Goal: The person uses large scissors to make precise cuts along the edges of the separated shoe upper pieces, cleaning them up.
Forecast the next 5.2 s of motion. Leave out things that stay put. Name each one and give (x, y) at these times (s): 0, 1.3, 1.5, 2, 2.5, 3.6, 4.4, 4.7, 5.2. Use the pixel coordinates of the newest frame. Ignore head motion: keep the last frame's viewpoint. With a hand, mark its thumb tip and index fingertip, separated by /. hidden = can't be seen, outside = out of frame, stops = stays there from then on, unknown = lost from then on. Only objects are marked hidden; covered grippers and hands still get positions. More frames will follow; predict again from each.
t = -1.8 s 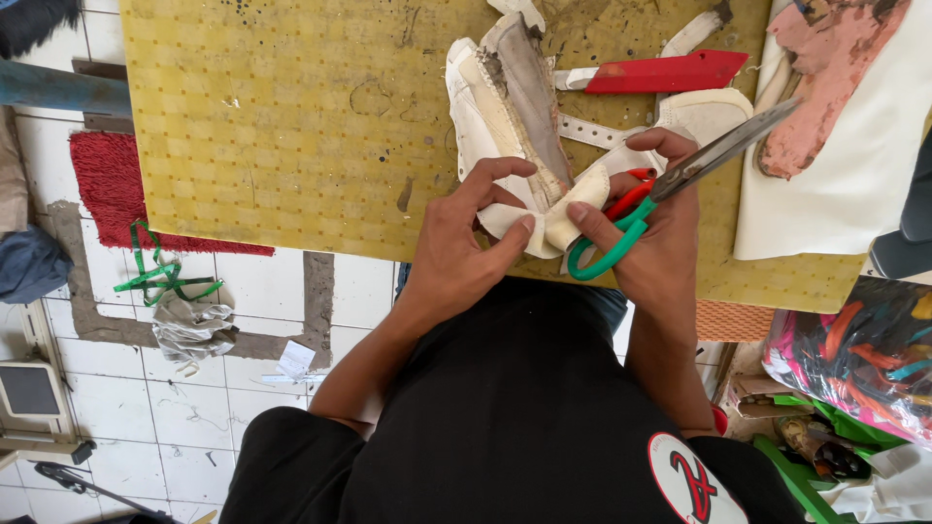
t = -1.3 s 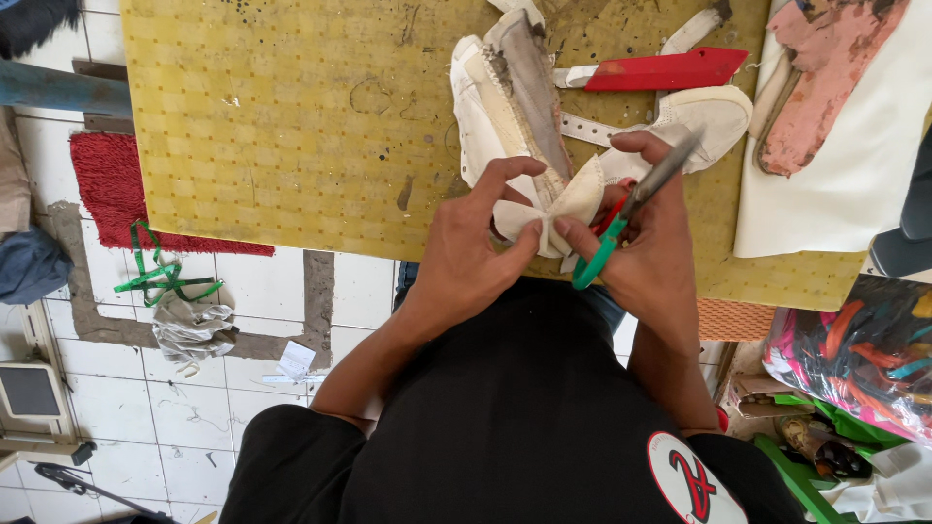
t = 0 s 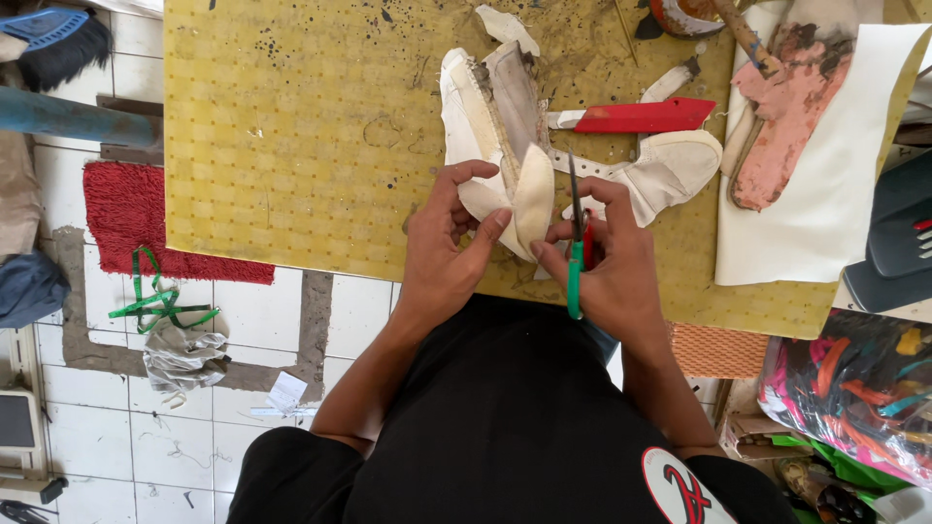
large scissors with green and red handles: (578, 237) (659, 203) (648, 189) (683, 175) (673, 215) (641, 199) (650, 250) (624, 257) (627, 243)
white shoe upper with cream lining: (502, 153) (529, 163) (531, 159) (525, 169) (556, 167) (563, 166) (583, 175) (576, 168) (573, 167)
left hand: (504, 213)/(489, 172) (507, 210)/(468, 142) (552, 235)/(480, 146) (532, 236)/(505, 166) (567, 240)/(565, 175) (537, 244)/(506, 155) (556, 261)/(547, 172) (555, 255)/(539, 178) (546, 256)/(534, 185)
right hand: (535, 245)/(571, 197) (563, 245)/(614, 196) (549, 224)/(604, 194) (583, 218)/(637, 183) (575, 253)/(628, 220) (565, 236)/(610, 199) (576, 256)/(616, 238) (569, 251)/(595, 252) (554, 256)/(605, 231)

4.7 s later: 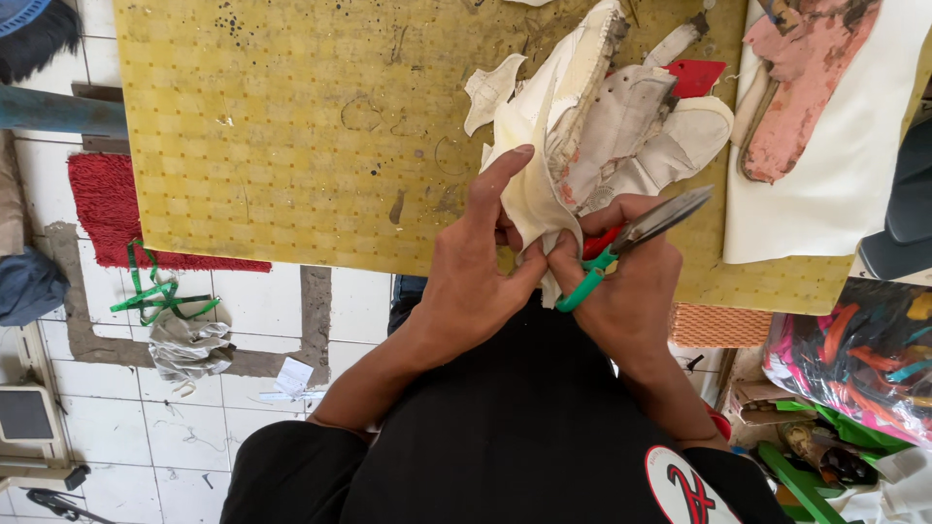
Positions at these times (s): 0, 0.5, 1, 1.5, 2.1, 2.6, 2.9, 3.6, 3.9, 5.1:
large scissors with green and red handles: (623, 242) (626, 226) (594, 228) (625, 214) (614, 195) stops
white shoe upper with cream lining: (568, 146) (565, 144) (573, 139) (558, 136) (554, 133) (549, 132) (551, 134) (546, 132) stops
left hand: (548, 243)/(526, 159) (538, 243)/(522, 167) (530, 235)/(537, 167) (532, 219)/(489, 133) (515, 220)/(475, 127) (524, 224)/(489, 128) (516, 226)/(480, 138) (525, 222)/(477, 140) (547, 231)/(480, 129) (535, 226)/(481, 142)
right hand: (564, 237)/(592, 237) (548, 242)/(602, 214) (562, 230)/(596, 213) (541, 221)/(596, 199) (537, 228)/(591, 184) (542, 228)/(589, 191) (554, 227)/(599, 188) (547, 227)/(587, 195) (546, 228)/(589, 194) (542, 228)/(581, 191)

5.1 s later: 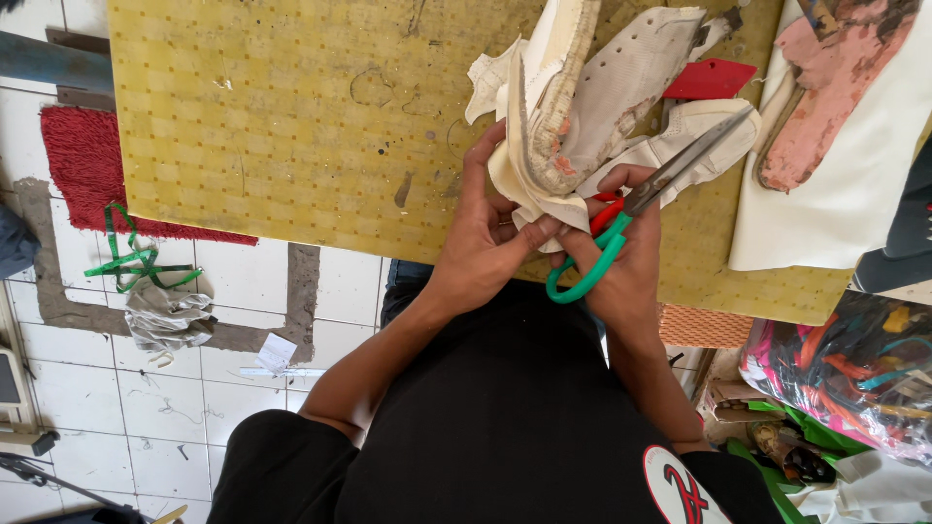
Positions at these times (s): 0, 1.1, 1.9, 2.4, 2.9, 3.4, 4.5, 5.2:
white shoe upper with cream lining: (569, 119) (564, 125) (565, 123) (564, 123) (565, 125) (559, 125) (549, 120) (557, 118)

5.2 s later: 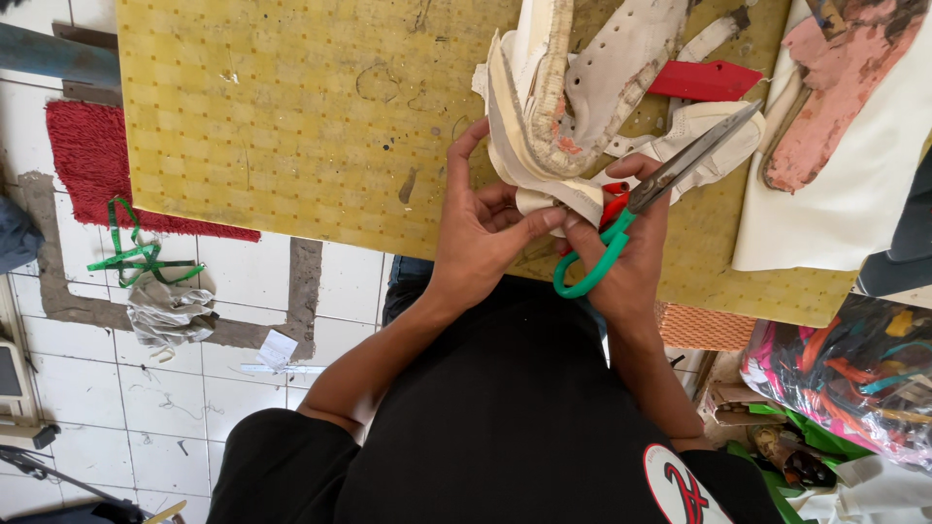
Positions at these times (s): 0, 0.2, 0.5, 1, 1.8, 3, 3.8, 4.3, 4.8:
large scissors with green and red handles: (642, 196) (640, 194) (644, 184) (650, 195) (649, 181) (624, 251) (658, 221) (640, 237) (650, 204)
left hand: (566, 216)/(491, 123) (557, 206)/(497, 125) (537, 196)/(490, 137) (550, 205)/(493, 133) (544, 210)/(504, 144) (546, 197)/(485, 132) (556, 199)/(501, 136) (563, 205)/(493, 136) (561, 202)/(514, 133)
right hand: (569, 210)/(616, 174) (565, 214)/(613, 174) (573, 201)/(617, 165) (569, 205)/(627, 173) (567, 196)/(606, 170) (553, 205)/(613, 203) (580, 197)/(623, 189) (576, 217)/(657, 182) (566, 209)/(624, 176)

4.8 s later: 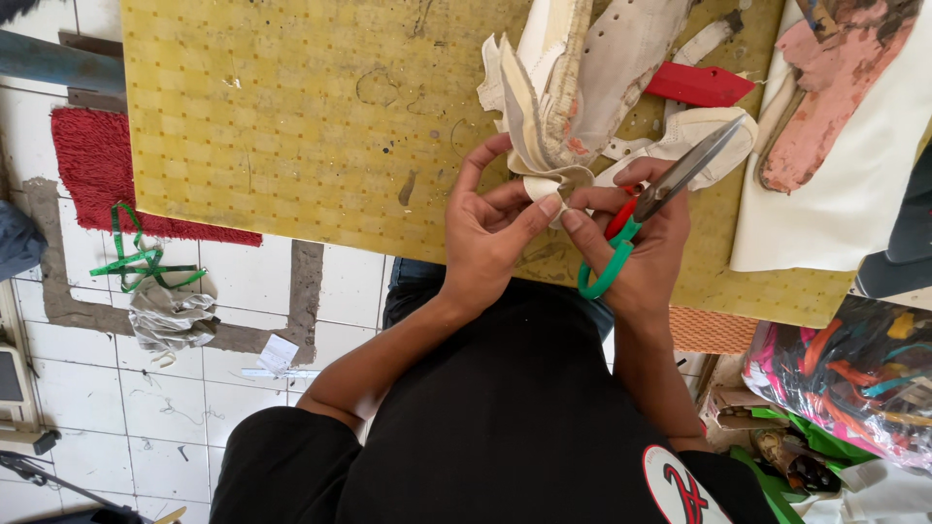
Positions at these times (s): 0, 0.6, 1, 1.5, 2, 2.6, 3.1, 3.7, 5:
large scissors with green and red handles: (647, 205) (646, 204) (633, 217) (641, 198) (678, 187) (735, 72) (750, 81) (670, 113) (708, 134)
white shoe upper with cream lining: (568, 114) (563, 107) (560, 109) (563, 110) (563, 99) (575, 50) (538, 104) (555, 146) (558, 161)
left hand: (558, 203)/(512, 136) (566, 214)/(488, 125) (553, 200)/(500, 138) (537, 183)/(507, 139) (481, 164)/(489, 140) (569, 149)/(478, 23) (483, 133)/(454, 73) (513, 155)/(505, 111) (543, 191)/(503, 112)
right hand: (563, 211)/(620, 178) (563, 208)/(627, 173) (555, 207)/(617, 187) (557, 207)/(613, 181) (594, 201)/(646, 177) (641, 142)/(670, 94) (602, 150)/(706, 70) (564, 181)/(643, 113) (591, 185)/(683, 120)

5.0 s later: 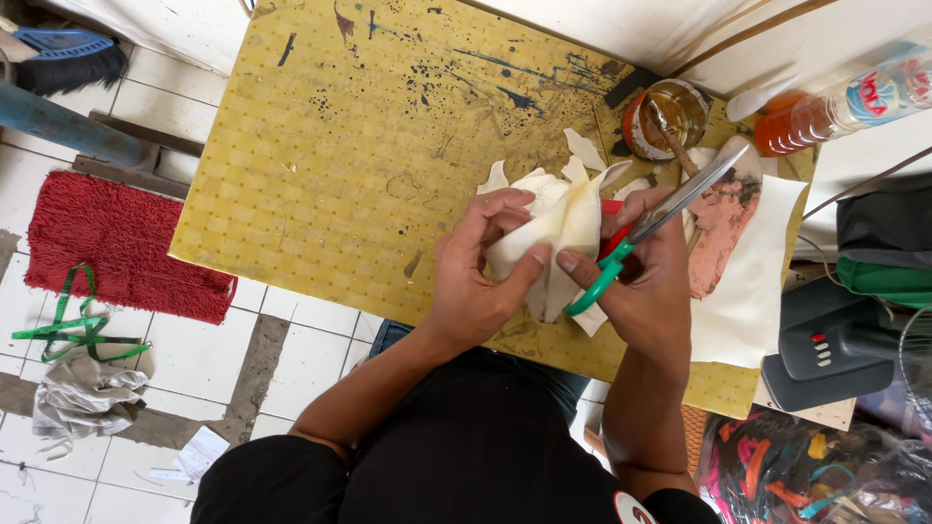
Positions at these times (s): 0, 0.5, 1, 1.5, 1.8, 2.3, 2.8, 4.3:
large scissors with green and red handles: (641, 231) (648, 228) (665, 214) (669, 210) (661, 234) (641, 248) (678, 255) (636, 290)
white shoe upper with cream lining: (550, 236) (555, 235) (558, 242) (559, 242) (554, 243) (563, 235) (554, 234) (505, 273)
left hand: (544, 249)/(523, 199) (552, 236)/(533, 202) (554, 238)/(534, 212) (551, 242)/(530, 217) (555, 261)/(527, 214) (553, 260)/(529, 271) (552, 275)/(498, 208) (506, 292)/(470, 220)
right hand: (569, 258)/(626, 223) (574, 259)/(633, 226) (588, 259)/(638, 225) (586, 262)/(636, 221) (588, 263)/(641, 234) (582, 253)/(647, 225) (592, 243)/(657, 209) (545, 324)/(592, 277)

